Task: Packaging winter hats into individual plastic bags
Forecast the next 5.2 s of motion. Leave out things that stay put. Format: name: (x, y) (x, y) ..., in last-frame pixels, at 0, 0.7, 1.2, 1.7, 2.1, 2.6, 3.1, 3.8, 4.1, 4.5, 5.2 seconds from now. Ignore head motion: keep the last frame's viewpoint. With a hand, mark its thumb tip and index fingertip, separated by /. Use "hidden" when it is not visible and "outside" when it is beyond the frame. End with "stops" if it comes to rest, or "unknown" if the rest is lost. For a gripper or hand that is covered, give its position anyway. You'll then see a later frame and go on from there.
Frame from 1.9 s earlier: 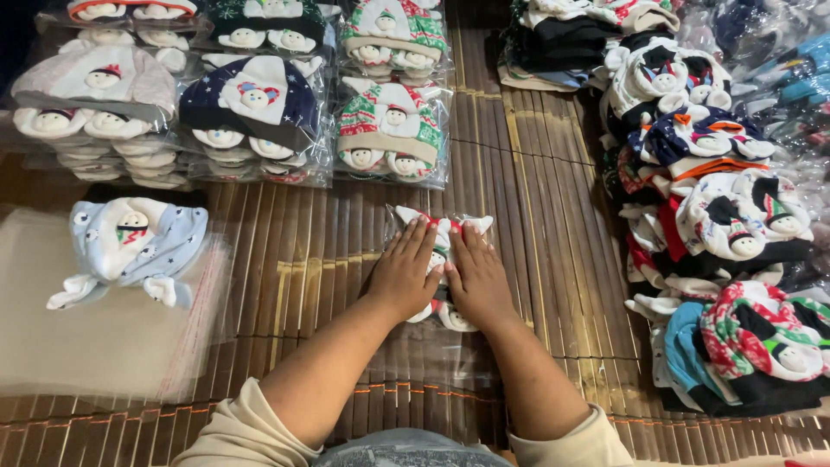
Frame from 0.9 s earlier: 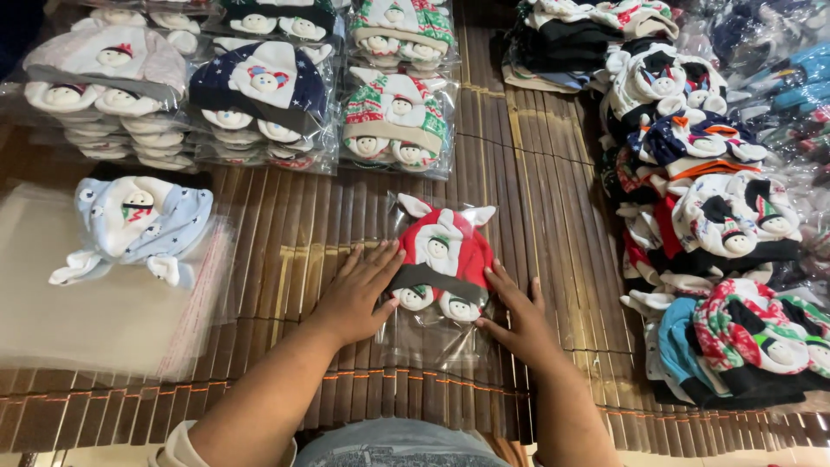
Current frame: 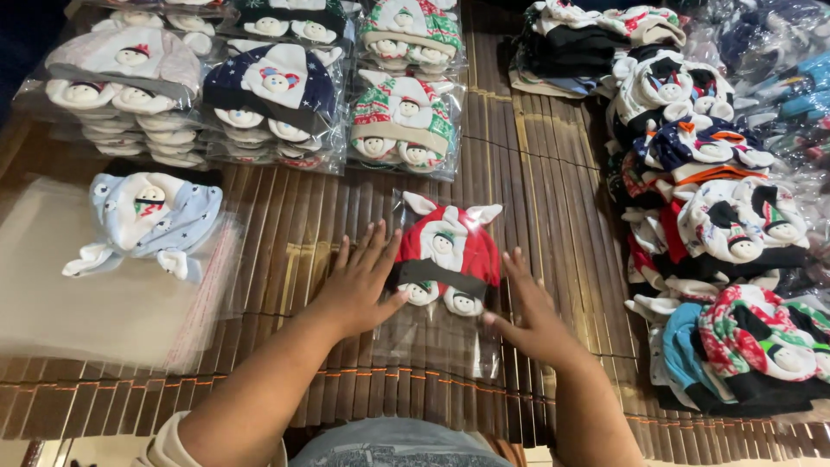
left hand: (406, 298)/(400, 233) (444, 255)/(439, 210) (441, 253)/(433, 211) (381, 266)/(375, 255) (379, 295)/(374, 278) (381, 297)/(377, 278) (377, 299)/(372, 289) (386, 307)/(385, 304) (385, 305)/(385, 302) (382, 291)/(386, 292) (385, 283)/(387, 283)
right hand: (484, 317)/(500, 254) (449, 250)/(457, 215) (450, 251)/(464, 216) (515, 277)/(518, 271) (502, 312)/(505, 306) (507, 308)/(506, 309) (508, 321)/(508, 322) (501, 330)/(502, 330) (505, 327)/(507, 325) (508, 321)/(510, 318) (517, 312)/(520, 311)

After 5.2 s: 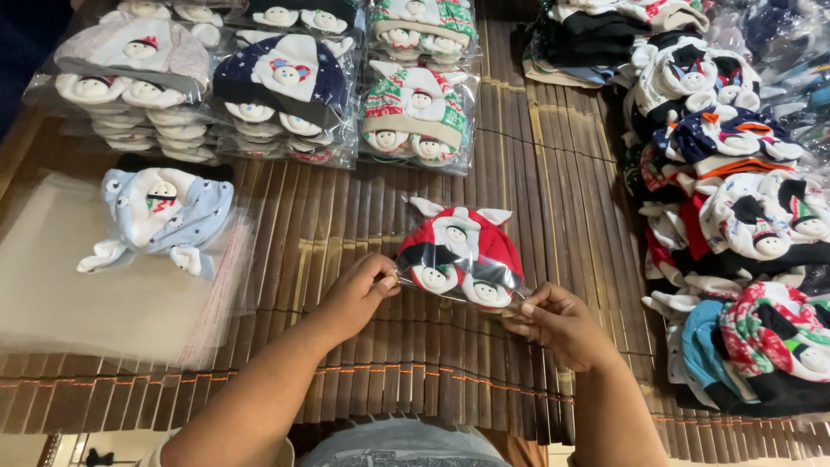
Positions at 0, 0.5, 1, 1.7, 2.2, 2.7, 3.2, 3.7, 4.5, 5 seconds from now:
left hand: (392, 277)/(393, 277) (391, 285)/(388, 288) (386, 296)/(387, 292) (389, 272)/(383, 278) (398, 240)/(393, 245) (401, 227)/(392, 212) (454, 243)/(458, 204) (452, 244)/(456, 208) (449, 244)/(450, 209) (443, 236)/(440, 204)
right hand: (525, 306)/(528, 304) (514, 311)/(520, 305) (516, 299)/(514, 304) (519, 292)/(526, 300) (508, 248)/(510, 257) (508, 237)/(525, 230) (463, 243)/(465, 213) (460, 243)/(462, 214) (455, 244)/(456, 213) (466, 236)/(471, 208)

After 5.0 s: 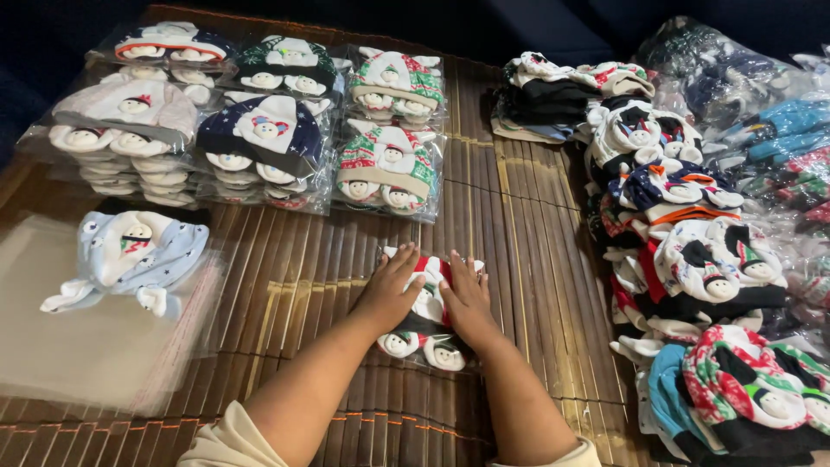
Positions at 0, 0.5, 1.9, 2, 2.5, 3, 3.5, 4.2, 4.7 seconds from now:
red hat and booties set in clear bag: (431, 309) (429, 308) (431, 305) (430, 304) (432, 308) (435, 309) (440, 307) (441, 302) (418, 149)
left hand: (421, 281)/(419, 250) (418, 278)/(409, 243) (426, 304)/(417, 258) (427, 314)/(420, 267) (409, 300)/(404, 264) (359, 308)/(364, 369) (385, 307)/(394, 310) (402, 306)/(398, 281) (380, 153)/(369, 135)
right hand: (443, 282)/(450, 254) (443, 285)/(450, 254) (427, 321)/(438, 271) (419, 334)/(427, 285) (413, 374)/(423, 298) (438, 368)/(438, 316) (444, 368)/(445, 321) (467, 364)/(478, 322) (465, 360)/(479, 328)

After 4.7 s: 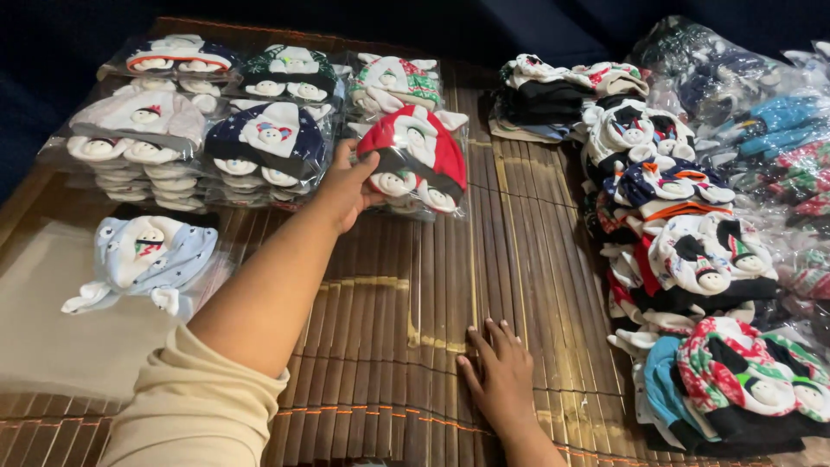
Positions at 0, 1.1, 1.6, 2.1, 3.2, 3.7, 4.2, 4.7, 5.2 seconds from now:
red-green patterned hat with black brim: (742, 371) (742, 371) (742, 371) (742, 371) (742, 371) (786, 392) (787, 356) (458, 269) (414, 291)
red-green patterned snowman bootie: (752, 379) (752, 379) (752, 379) (752, 379) (752, 379) (775, 388) (750, 354) (439, 274) (392, 293)
red-green patterned snowman bootie: (800, 376) (800, 376) (800, 376) (800, 376) (800, 376) outside outside (491, 277) (442, 296)
left hand: (375, 160)/(365, 143) (418, 191)/(412, 151) (401, 216)/(415, 169) (398, 197)/(403, 158) (660, 402)/(674, 362) (744, 396)/(723, 379) (702, 365)/(716, 310) (418, 285)/(421, 245) (375, 304)/(374, 263)
right hand: (460, 362)/(474, 330) (463, 362)/(477, 331) (465, 363)/(478, 334) (463, 363)/(477, 333) outside outside outside (485, 298)/(506, 288) (434, 312)/(462, 275)

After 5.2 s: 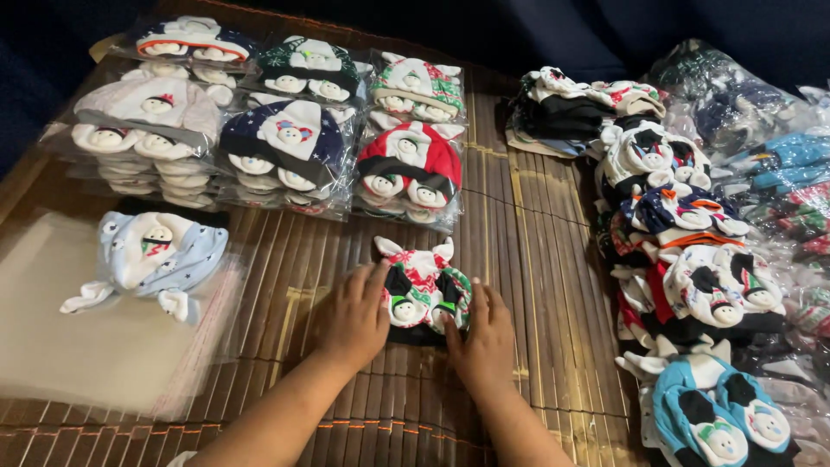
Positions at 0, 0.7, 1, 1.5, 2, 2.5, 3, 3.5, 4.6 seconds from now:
red-green patterned hat with black brim: (423, 294) (422, 294) (422, 294) (422, 294) (422, 294) (424, 291) (428, 287) (429, 286) (436, 281)
red-green patterned snowman bootie: (402, 296) (396, 297) (351, 260) (353, 279) (343, 283) stops
red-green patterned snowman bootie: (451, 301) (452, 298) (495, 292) (493, 294) (491, 295) (492, 290) (513, 296) (419, 318) hidden
left hand: (383, 305)/(385, 263) (397, 319)/(408, 286) (351, 281)/(345, 259) (342, 301)/(358, 275) (385, 322)/(380, 292) (412, 321)/(422, 299) (421, 308)/(424, 290) (403, 308)/(406, 293) (420, 310)/(426, 304)
right hand: (444, 318)/(477, 283) (433, 330)/(440, 291) (505, 301)/(502, 281) (479, 326)/(492, 287) (475, 330)/(483, 289) (491, 324)/(493, 285) (518, 312)/(531, 294) (409, 362)/(401, 332) (436, 335)/(441, 317)

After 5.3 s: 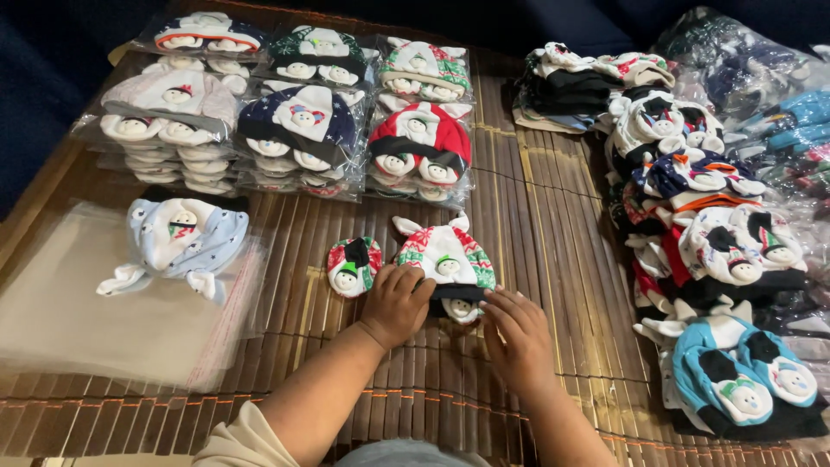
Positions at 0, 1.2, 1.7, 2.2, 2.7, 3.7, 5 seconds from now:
red-green patterned snowman bootie: (353, 267) (355, 266) (433, 251) (432, 289) (424, 294) (414, 301) (426, 299)
left hand: (428, 289)/(436, 280) (431, 306)/(439, 280) (431, 290)/(421, 282) (411, 274)/(415, 266) (419, 268)/(423, 257) (399, 292)/(411, 279) (419, 278)/(422, 258)
right hand: (482, 316)/(479, 301) (348, 299)/(349, 264) (458, 265)/(452, 245) (426, 314)/(417, 290) (422, 317)/(419, 290) (414, 323)/(415, 291) (474, 291)/(475, 278)

